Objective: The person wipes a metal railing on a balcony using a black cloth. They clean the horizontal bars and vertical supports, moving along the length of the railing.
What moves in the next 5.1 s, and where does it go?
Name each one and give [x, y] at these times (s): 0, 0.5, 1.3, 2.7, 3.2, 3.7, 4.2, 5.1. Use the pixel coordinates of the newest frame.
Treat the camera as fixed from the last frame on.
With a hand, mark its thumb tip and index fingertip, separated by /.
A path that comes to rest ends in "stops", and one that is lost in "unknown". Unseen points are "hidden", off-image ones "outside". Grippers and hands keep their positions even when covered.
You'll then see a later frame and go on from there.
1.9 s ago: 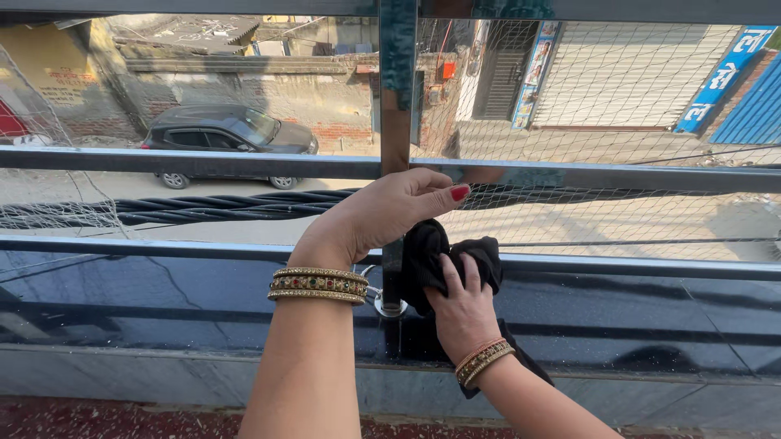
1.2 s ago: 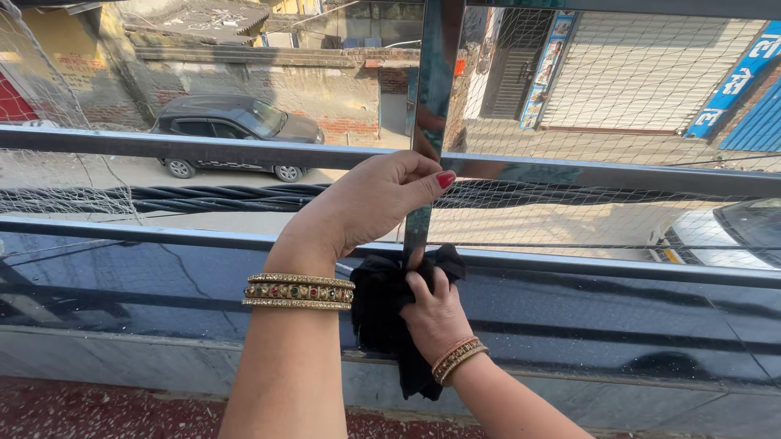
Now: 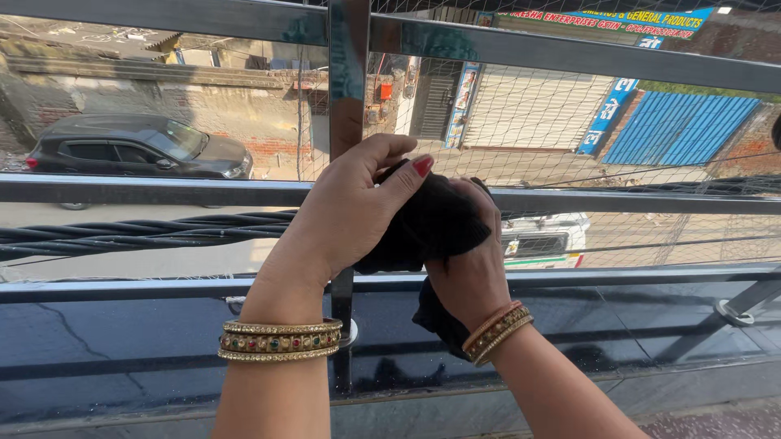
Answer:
black cloth: [430, 232] [495, 176] [586, 176] [580, 207] [614, 204] [654, 214] [636, 207] [432, 155]
left hand: [426, 160]/[410, 144] [500, 164]/[472, 131] [576, 224]/[558, 144] [537, 253]/[524, 199] [585, 233]/[576, 208] [621, 233]/[616, 223] [596, 227]/[593, 217] [414, 174]/[393, 163]
right hand: [432, 247]/[433, 200] [448, 210]/[449, 180] [587, 189]/[592, 173] [596, 218]/[593, 207] [620, 221]/[626, 203] [652, 228]/[667, 200] [626, 221]/[647, 191] [440, 164]/[442, 156]

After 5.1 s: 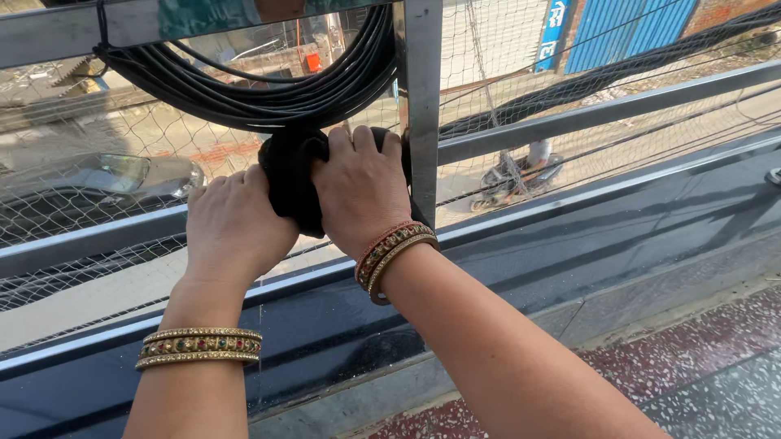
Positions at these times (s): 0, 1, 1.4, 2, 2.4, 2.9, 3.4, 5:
black cloth: [311, 177] [323, 203] [404, 120] [426, 218] [424, 233] [424, 239] [420, 220] hidden
left hand: [297, 207]/[267, 197] [277, 219]/[251, 175] [335, 208]/[333, 164] [358, 182]/[359, 152] [351, 170]/[352, 154] [345, 169]/[340, 163] [347, 183]/[342, 151] [338, 188]/[345, 141]
right hand: [326, 186]/[327, 173] [336, 219]/[340, 189] [385, 147]/[434, 106] [413, 231]/[420, 220] [412, 255]/[426, 229] [413, 266]/[428, 237] [423, 244]/[440, 208] unknown

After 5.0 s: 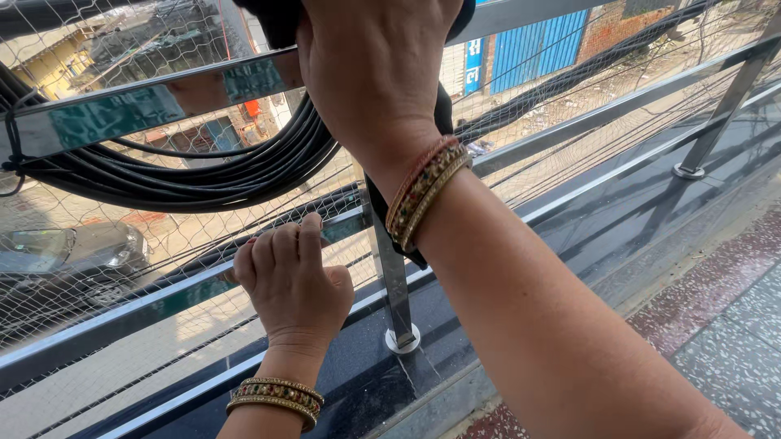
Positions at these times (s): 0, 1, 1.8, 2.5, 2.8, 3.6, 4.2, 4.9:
black cloth: hidden [356, 86] [384, 234] [316, 48] [368, 149] [403, 322] [365, 378] [361, 324]
left hand: [312, 267]/[313, 218] [316, 267]/[314, 218] [329, 247]/[318, 221] [312, 268]/[314, 222] [309, 264]/[312, 223] [316, 268]/[313, 220] [320, 266]/[312, 219] [326, 264]/[322, 216]

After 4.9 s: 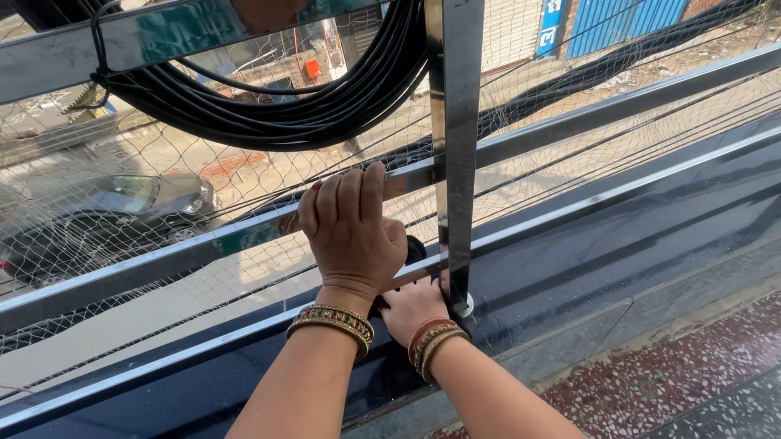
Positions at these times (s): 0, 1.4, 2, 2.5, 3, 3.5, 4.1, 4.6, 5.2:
black cloth: [403, 287] [383, 355] [438, 340] [491, 317] [512, 302] [477, 272] [588, 284] [485, 341] [535, 316]
left hand: [377, 219]/[378, 169] [379, 226]/[380, 171] [379, 225]/[379, 164] [378, 220]/[380, 166] [393, 215]/[385, 172] [389, 210]/[379, 173] [385, 221]/[376, 171] [379, 233]/[368, 178] [383, 238]/[375, 174]
right hand: [382, 309]/[385, 286] [342, 410]/[335, 389] [474, 362]/[458, 347] [516, 307]/[511, 300] [488, 280]/[492, 256] [449, 263]/[452, 235] [570, 256]/[588, 237] [473, 328]/[485, 302] [514, 297]/[530, 275]

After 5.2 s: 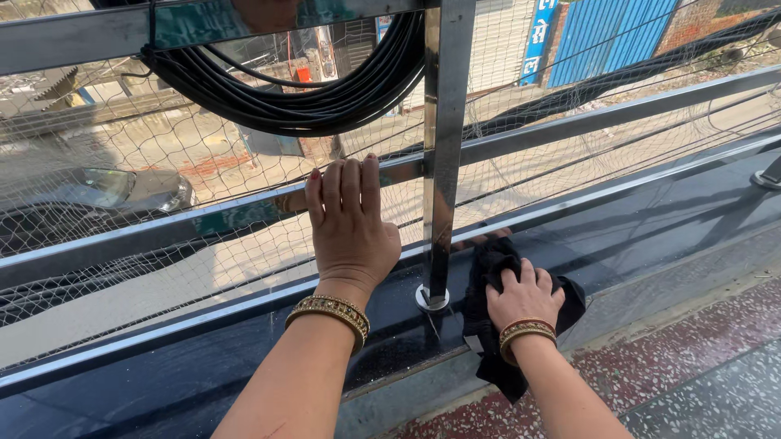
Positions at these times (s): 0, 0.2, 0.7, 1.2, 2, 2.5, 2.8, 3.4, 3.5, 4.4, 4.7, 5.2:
black cloth: [506, 307] [481, 314] [452, 336] [404, 343] [398, 358] [259, 357] [234, 396] [425, 341] [441, 339] [466, 264] [472, 271] [478, 282]
left hand: [374, 222]/[371, 161] [374, 220]/[370, 161] [372, 217]/[369, 159] [370, 219]/[369, 161] [376, 214]/[382, 169] [373, 211]/[381, 170] [375, 212]/[383, 169] [375, 219]/[380, 164] [378, 220]/[382, 164] [415, 207]/[400, 158] [415, 207]/[401, 162] [411, 211]/[405, 162]
right hand: [488, 289]/[505, 270] [457, 307]/[477, 286] [421, 348]/[440, 327] [369, 379]/[382, 345] [356, 283]/[372, 271] [283, 383]/[287, 354] [282, 434]/[276, 403] [425, 365]/[425, 334] [439, 359]/[441, 331] [449, 279]/[487, 236] [443, 295]/[480, 265] [452, 309]/[482, 279]

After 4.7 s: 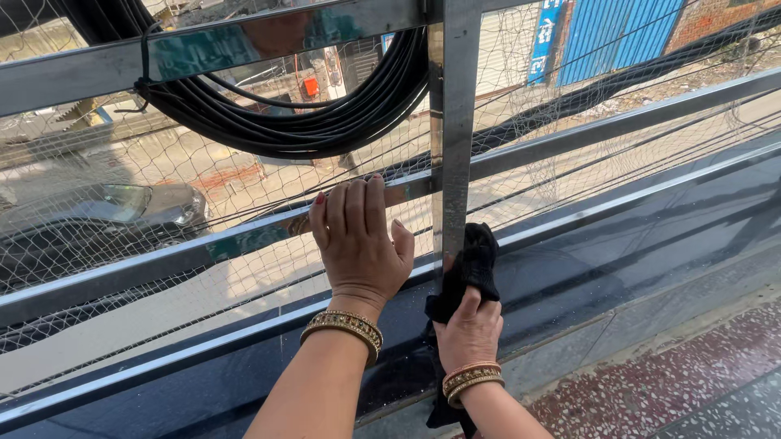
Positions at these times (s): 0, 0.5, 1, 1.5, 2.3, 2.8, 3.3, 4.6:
black cloth: [464, 287] [468, 300] [455, 228] [456, 297] [451, 195] outside [447, 59] outside
left hand: [395, 224]/[376, 178] [389, 229]/[379, 179] [391, 195]/[381, 202] [392, 199]/[378, 208] [390, 201]/[388, 190] [386, 219]/[384, 199] [356, 181]/[366, 162] [350, 74]/[335, 46]
right hand: [435, 312]/[471, 281] [441, 328]/[471, 296] [428, 249]/[437, 226] [438, 334]/[435, 298] [448, 197]/[449, 158] outside [433, 80]/[436, 25] outside

